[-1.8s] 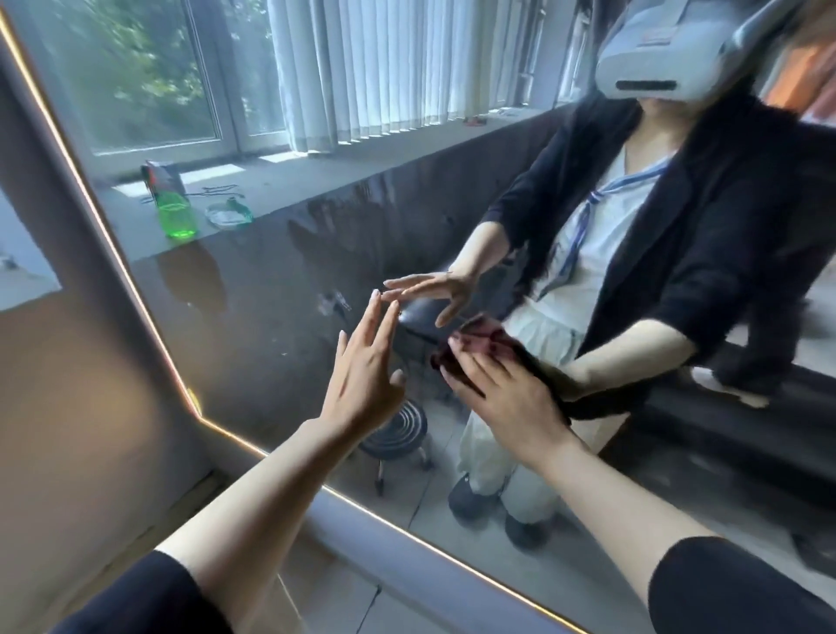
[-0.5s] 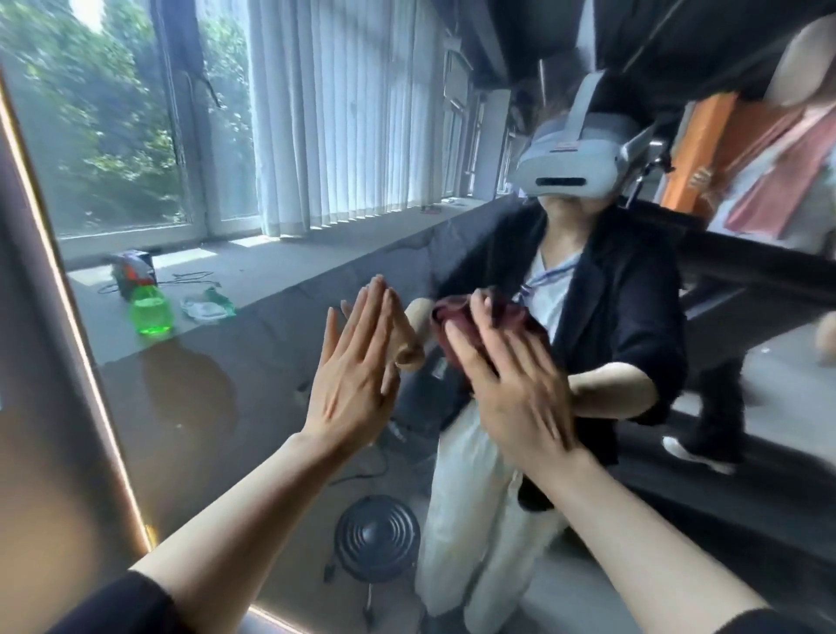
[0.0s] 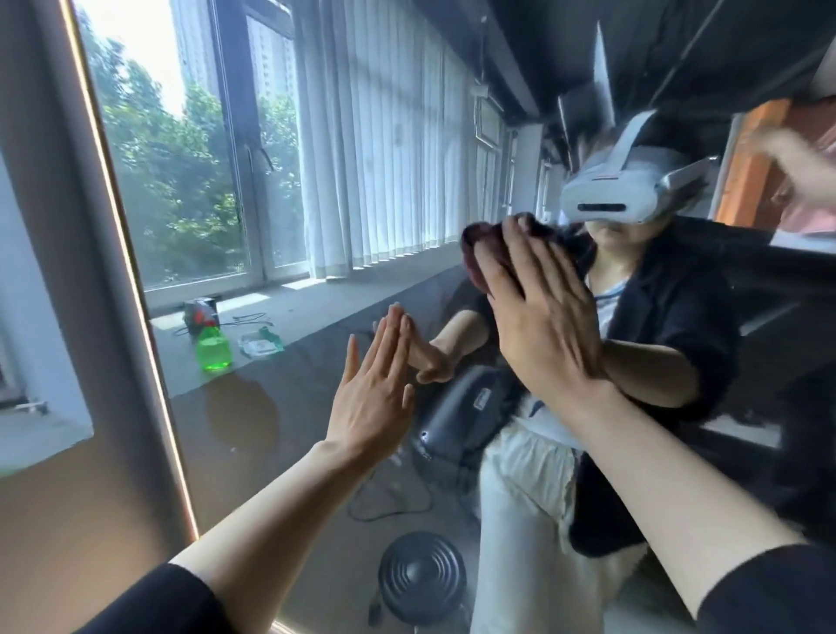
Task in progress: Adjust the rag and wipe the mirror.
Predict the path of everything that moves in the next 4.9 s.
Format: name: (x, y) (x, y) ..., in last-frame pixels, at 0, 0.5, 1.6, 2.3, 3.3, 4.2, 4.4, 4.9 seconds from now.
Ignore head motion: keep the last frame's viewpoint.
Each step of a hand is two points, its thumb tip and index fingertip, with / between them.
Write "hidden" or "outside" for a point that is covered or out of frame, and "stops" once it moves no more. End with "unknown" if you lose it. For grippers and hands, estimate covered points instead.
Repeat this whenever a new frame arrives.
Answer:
dark red rag: (507, 255) (504, 239) (398, 218) (463, 165) (408, 143) (238, 124) (303, 129) (195, 131)
left hand: (408, 381)/(401, 313) (408, 383)/(400, 313) (348, 256)/(361, 206) (329, 235)/(329, 169) (316, 187)/(311, 126) (232, 196)/(217, 148) (228, 208)/(218, 162) (191, 241)/(168, 199)
right hand: (515, 288)/(495, 239) (506, 269)/(489, 222) (375, 237)/(392, 196) (444, 188)/(469, 140) (388, 158)/(415, 113) (238, 153)/(223, 114) (296, 157)/(298, 111) (195, 164)/(182, 120)

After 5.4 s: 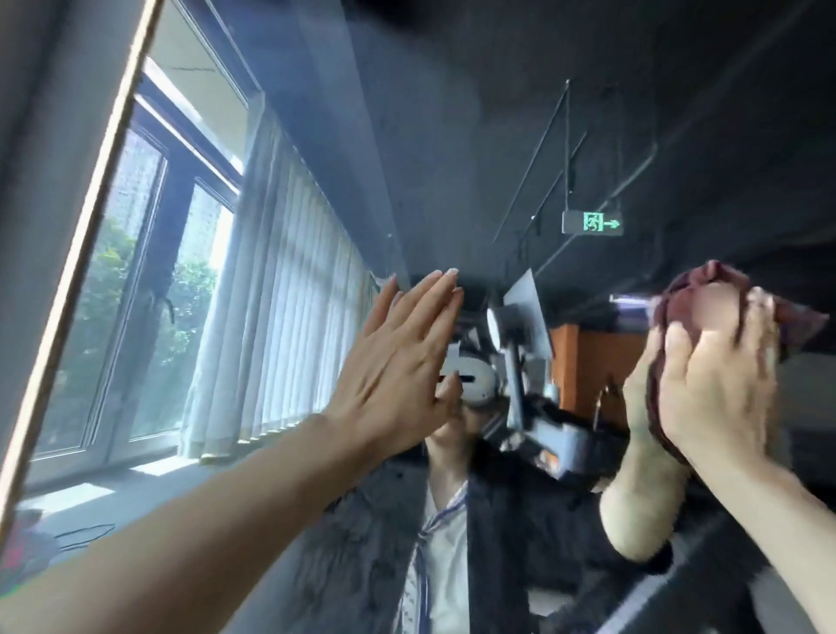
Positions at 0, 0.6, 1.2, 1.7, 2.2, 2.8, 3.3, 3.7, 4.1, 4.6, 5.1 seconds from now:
dark red rag: (718, 327) (701, 267) (587, 143) (545, 152) (440, 85) (305, 86) (355, 38) (222, 22) (150, 56) (190, 67) (255, 91)
left hand: (458, 367)/(453, 286) (517, 297)/(507, 233) (442, 247)/(414, 193) (408, 248)/(383, 203) (307, 215)/(283, 164) (226, 192)/(218, 143) (182, 152)/(174, 97) (165, 171)/(129, 90) (143, 187)/(105, 113) (130, 228)/(103, 149) (148, 251)/(119, 172)
right hand: (677, 327)/(716, 292) (677, 290)/(690, 252) (544, 140)/(571, 102) (509, 178)/(521, 141) (404, 92)/(422, 60) (276, 106)/(290, 73) (309, 39)/(335, 11) (177, 25)/(200, 3) (116, 73)/(119, 35) (150, 81)/(162, 39) (226, 118)/(242, 85)

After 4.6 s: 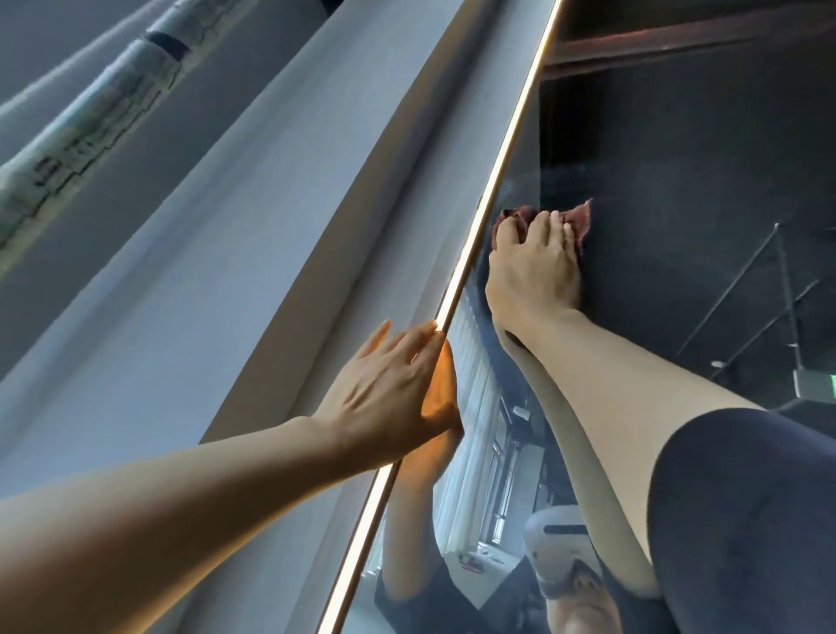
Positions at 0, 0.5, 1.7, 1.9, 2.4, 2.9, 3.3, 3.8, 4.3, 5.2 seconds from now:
dark red rag: (538, 235) (614, 259) (523, 471) (645, 361) (752, 344) (650, 321) (783, 330) outside outside outside
left hand: (470, 400)/(455, 313) (485, 430)/(467, 336) (499, 585)/(471, 476) (527, 612)/(494, 496) outside/(583, 501) (664, 544)/(599, 428) (771, 630)/(668, 490) outside/(784, 580) outside outside
right hand: (499, 248)/(514, 212) (574, 285)/(593, 252) (498, 557)/(484, 501) (616, 395)/(607, 344) (724, 367)/(716, 315) (623, 352)/(608, 310) (734, 351)/(751, 302) outside (834, 633)/(819, 540) outside

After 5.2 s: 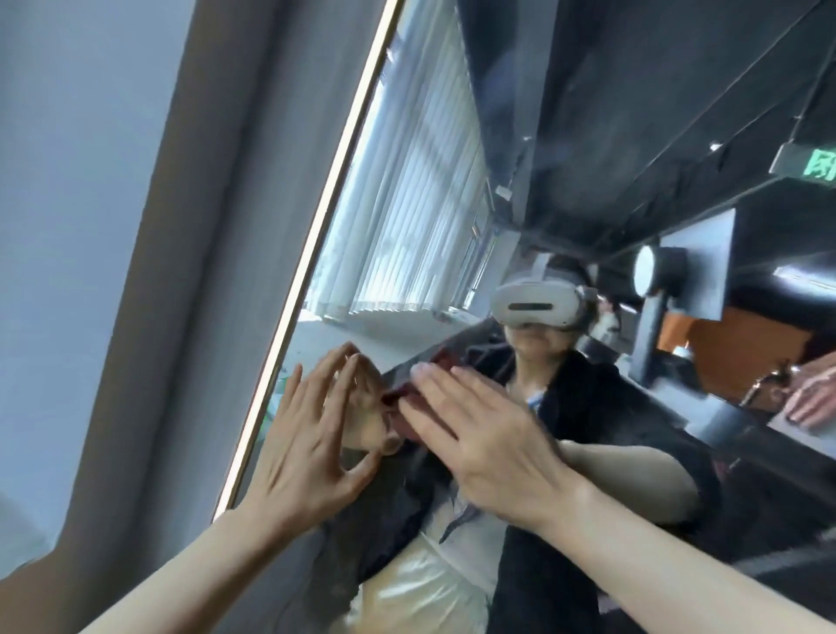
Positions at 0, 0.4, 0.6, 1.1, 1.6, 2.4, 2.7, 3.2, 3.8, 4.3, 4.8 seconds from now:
dark red rag: (418, 392) (374, 352) (420, 235) (449, 185) (406, 192) (311, 381) (369, 333) (395, 342) (473, 141) (377, 210) (410, 116)
left hand: (386, 444)/(357, 357) (360, 401)/(326, 320) (339, 430)/(319, 332) (348, 411)/(313, 326) (340, 410)/(314, 336) (307, 380)/(324, 362) (353, 304)/(345, 295) (342, 281)/(338, 257) (337, 288)/(336, 247) (342, 305)/(324, 250) (377, 253)/(359, 190)
right hand: (448, 421)/(413, 385) (379, 392)/(356, 351) (420, 273)/(405, 228) (436, 230)/(435, 176) (397, 235)/(394, 178) (293, 340)/(325, 342) (339, 299)/(360, 292) (375, 359)/(343, 322) (457, 145)/(460, 111) (369, 227)/(351, 203) (404, 140)/(389, 114)

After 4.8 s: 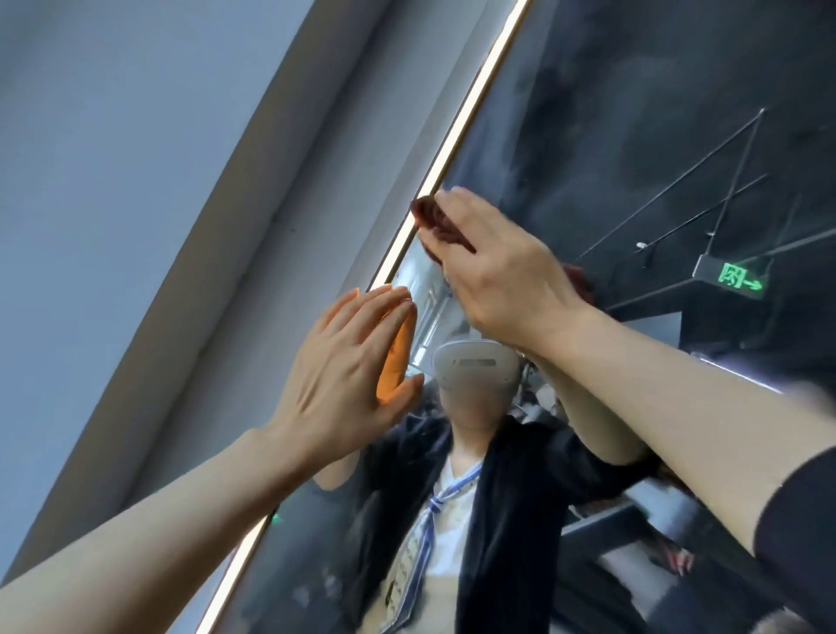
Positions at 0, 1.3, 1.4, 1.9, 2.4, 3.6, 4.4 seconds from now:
dark red rag: (464, 235) (580, 173) (581, 186) (689, 184) outside outside (780, 504)
left hand: (422, 373)/(404, 302) (462, 336)/(438, 276) (456, 322)/(433, 263) (560, 387)/(543, 314) (724, 538)/(730, 455) outside/(648, 616) outside
right hand: (456, 257)/(441, 229) (564, 206)/(574, 160) (559, 227)/(578, 179) (671, 212)/(685, 172) outside outside (787, 540)/(787, 495)

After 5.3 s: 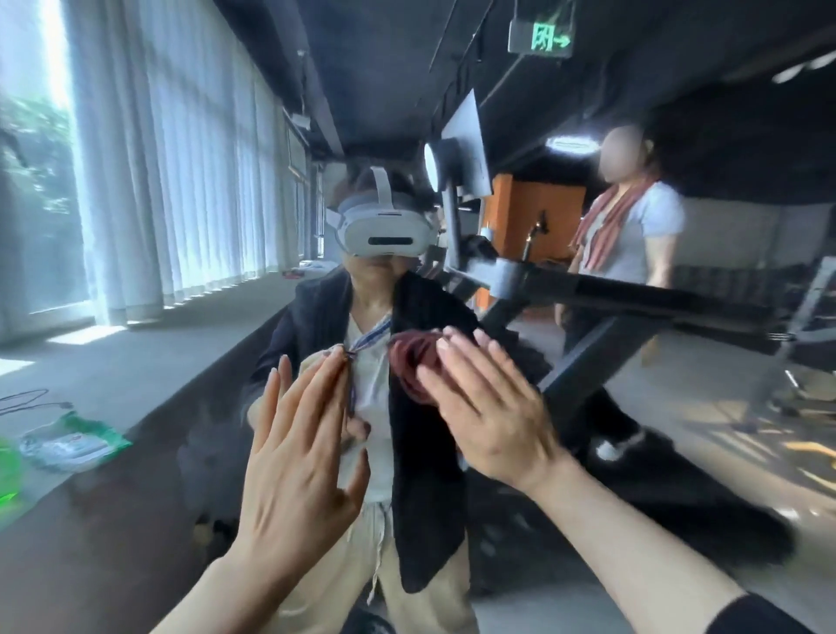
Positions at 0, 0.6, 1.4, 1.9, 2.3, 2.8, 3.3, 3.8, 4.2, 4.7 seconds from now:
dark red rag: (431, 366) (640, 282) (624, 310) (673, 158) outside (560, 150) (297, 117) (159, 319) (206, 421) (254, 477)
left hand: (357, 442)/(340, 360) (444, 415)/(455, 337) (528, 374)/(548, 298) (462, 275)/(449, 181) (371, 226)/(311, 143) (399, 316)/(375, 236) (277, 351)/(219, 279) (178, 537)/(101, 471) (258, 497)/(153, 431) (260, 542)/(188, 462)
right hand: (453, 386)/(426, 352) (637, 306)/(651, 268) (624, 337)/(634, 295) (667, 190)/(695, 144) (445, 43)/outside (559, 187)/(559, 145) (297, 176)/(285, 107) (202, 338)/(158, 309) (253, 421)/(209, 409) (296, 477)/(256, 468)

